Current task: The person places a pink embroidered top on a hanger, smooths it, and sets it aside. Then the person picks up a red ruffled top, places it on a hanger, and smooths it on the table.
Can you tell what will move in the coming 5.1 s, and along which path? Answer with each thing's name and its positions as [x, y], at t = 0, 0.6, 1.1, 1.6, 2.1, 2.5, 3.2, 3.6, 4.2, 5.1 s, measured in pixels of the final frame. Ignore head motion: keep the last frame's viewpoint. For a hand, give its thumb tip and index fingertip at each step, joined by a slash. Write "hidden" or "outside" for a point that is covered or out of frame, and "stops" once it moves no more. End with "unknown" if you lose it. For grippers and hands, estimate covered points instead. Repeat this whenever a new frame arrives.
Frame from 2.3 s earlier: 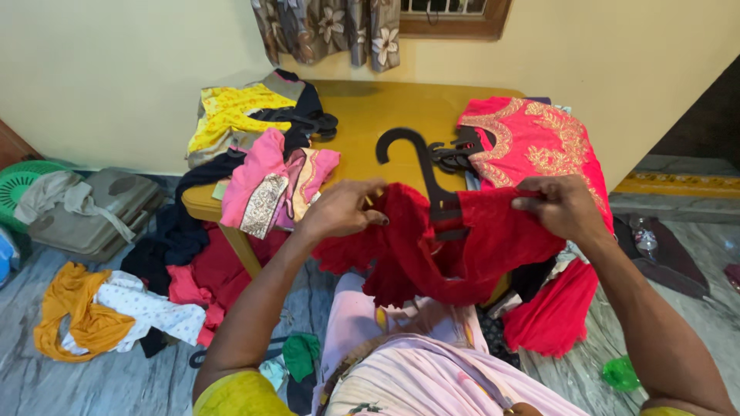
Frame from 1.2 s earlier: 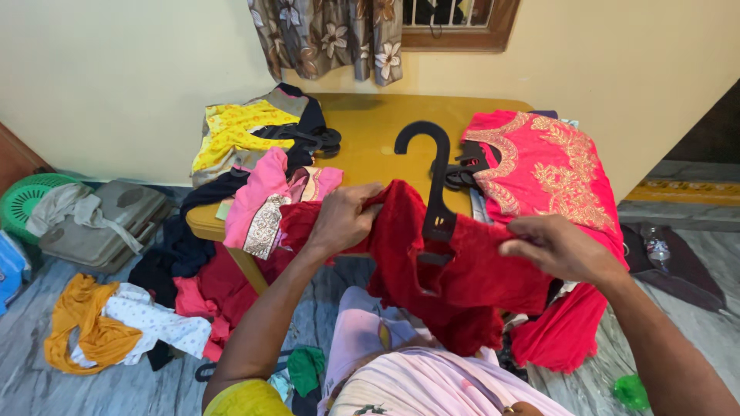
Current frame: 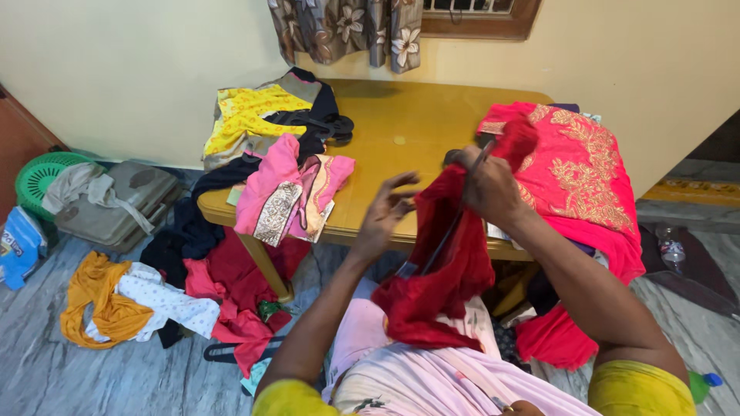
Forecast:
red ruffled top: [449, 254] [450, 251] [440, 235] [450, 22] [413, 146] [412, 149] [412, 162] [410, 158] [410, 166] [407, 167]
black plastic hanger: [460, 208] [472, 200] [475, 156] outside [427, 199] [415, 205] [428, 225] [423, 220] [422, 226] [423, 227]
left hand: [413, 209]/[416, 182] [417, 235]/[418, 226] [422, 165]/[420, 152] [402, 13]/outside [373, 200]/[385, 187] [363, 205]/[375, 193] [380, 218]/[384, 207] [390, 211]/[380, 197] [382, 215]/[387, 204] [385, 211]/[382, 204]
right hand: [468, 175]/[461, 165] [500, 176]/[494, 159] [520, 112]/[518, 111] outside [437, 211]/[431, 188] [441, 218]/[423, 193] [498, 197]/[474, 173] [412, 220]/[413, 202] [428, 208]/[426, 202] [424, 208]/[423, 200]

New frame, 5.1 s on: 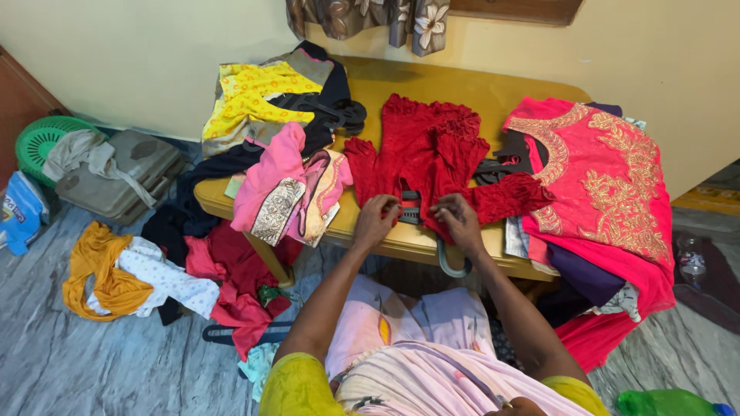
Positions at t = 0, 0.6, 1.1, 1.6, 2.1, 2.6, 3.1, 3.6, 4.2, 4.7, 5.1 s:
red ruffled top: [425, 164] [424, 164] [426, 165] [429, 165] [427, 165] [424, 190] [430, 180] [430, 178] [431, 173] [427, 174] [433, 176]
black plastic hanger: [436, 231] [429, 230] [423, 223] [434, 242] [444, 260] [437, 274] [434, 259] [439, 262] [438, 258] stops
left hand: [397, 210]/[394, 202] [405, 218]/[404, 211] [404, 220]/[404, 216] [391, 204]/[397, 196] [409, 220]/[406, 200] [413, 221]/[410, 204] [423, 228]/[425, 203] [425, 232]/[428, 208] [422, 237]/[420, 211] [383, 228]/[371, 203] [368, 242]/[371, 218]
right hand: [439, 211]/[439, 201] [432, 219]/[433, 214] [427, 214]/[425, 209] [428, 214]/[424, 204] [415, 227]/[416, 204] [431, 193]/[426, 175] [470, 148]/[482, 135] [436, 201]/[447, 178] [427, 214]/[439, 187] [428, 213]/[435, 189] [431, 219]/[439, 189]

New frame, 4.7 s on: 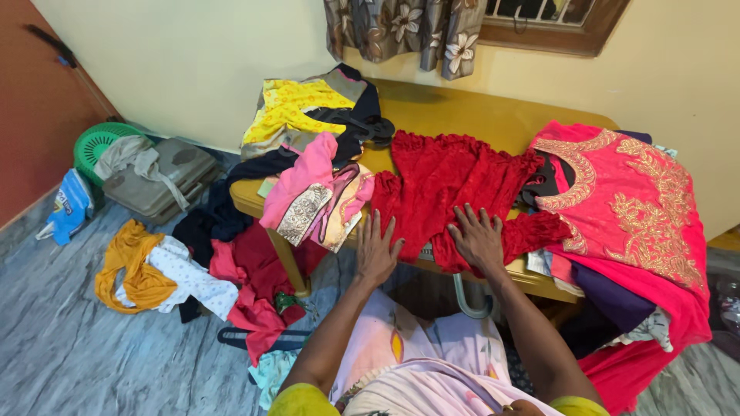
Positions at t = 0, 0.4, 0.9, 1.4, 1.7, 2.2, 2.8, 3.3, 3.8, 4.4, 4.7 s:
red ruffled top: [451, 191] [457, 192] [451, 199] [452, 200] [451, 202] [455, 198] [458, 200] [458, 199] [454, 203] [462, 200] [460, 203]
left hand: [405, 239]/[395, 215] [390, 252]/[394, 229] [395, 260]/[401, 252] [396, 260]/[406, 235] [431, 260]/[431, 231] [456, 257]/[468, 239] [456, 255]/[466, 233] [452, 274]/[472, 252] [450, 288]/[466, 265] [460, 274]/[462, 262] [461, 276]/[464, 262]
right hand: [450, 228]/[458, 206] [452, 234]/[462, 205] [455, 258]/[452, 234] [462, 253]/[460, 231] [484, 255]/[489, 234] [501, 255]/[507, 232] [493, 270]/[511, 240] [497, 269]/[508, 243] [490, 280]/[497, 251] [515, 280]/[510, 258] [487, 276]/[482, 267]

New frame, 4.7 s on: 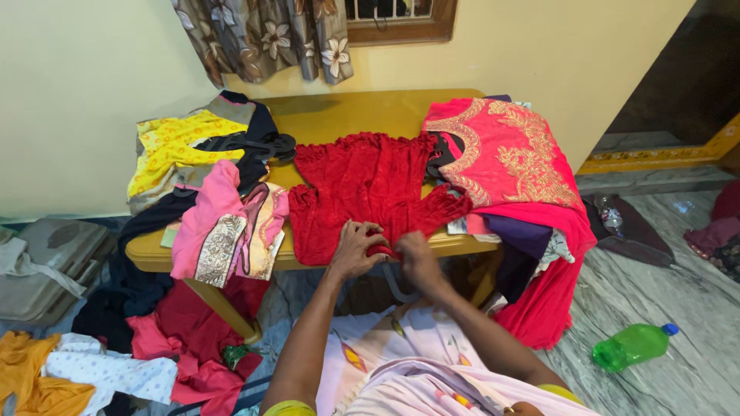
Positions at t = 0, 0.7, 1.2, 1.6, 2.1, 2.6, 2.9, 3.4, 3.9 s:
red ruffled top: [364, 193] [364, 192] [367, 188] [363, 196] [357, 185] [366, 162] [389, 192] [354, 203] [370, 176]
black plastic hanger: [386, 263] [386, 260] [385, 259] [375, 257] [369, 219] [378, 111] [388, 83] [372, 54] hidden
left hand: [385, 260]/[384, 246] [384, 254]/[377, 244] [384, 254]/[383, 229] [329, 266]/[338, 239] [314, 227]/[323, 214] [302, 122]/[311, 111] [302, 85]/[304, 73] [303, 69]/[305, 60] [404, 92]/[389, 80]
right hand: [408, 252]/[401, 245] [417, 241]/[425, 218] [415, 264]/[398, 238] [410, 263]/[389, 236] [406, 213]/[398, 204] [422, 105]/[428, 101] [446, 61]/[451, 71] [419, 59]/[423, 54] [370, 28]/[361, 51]

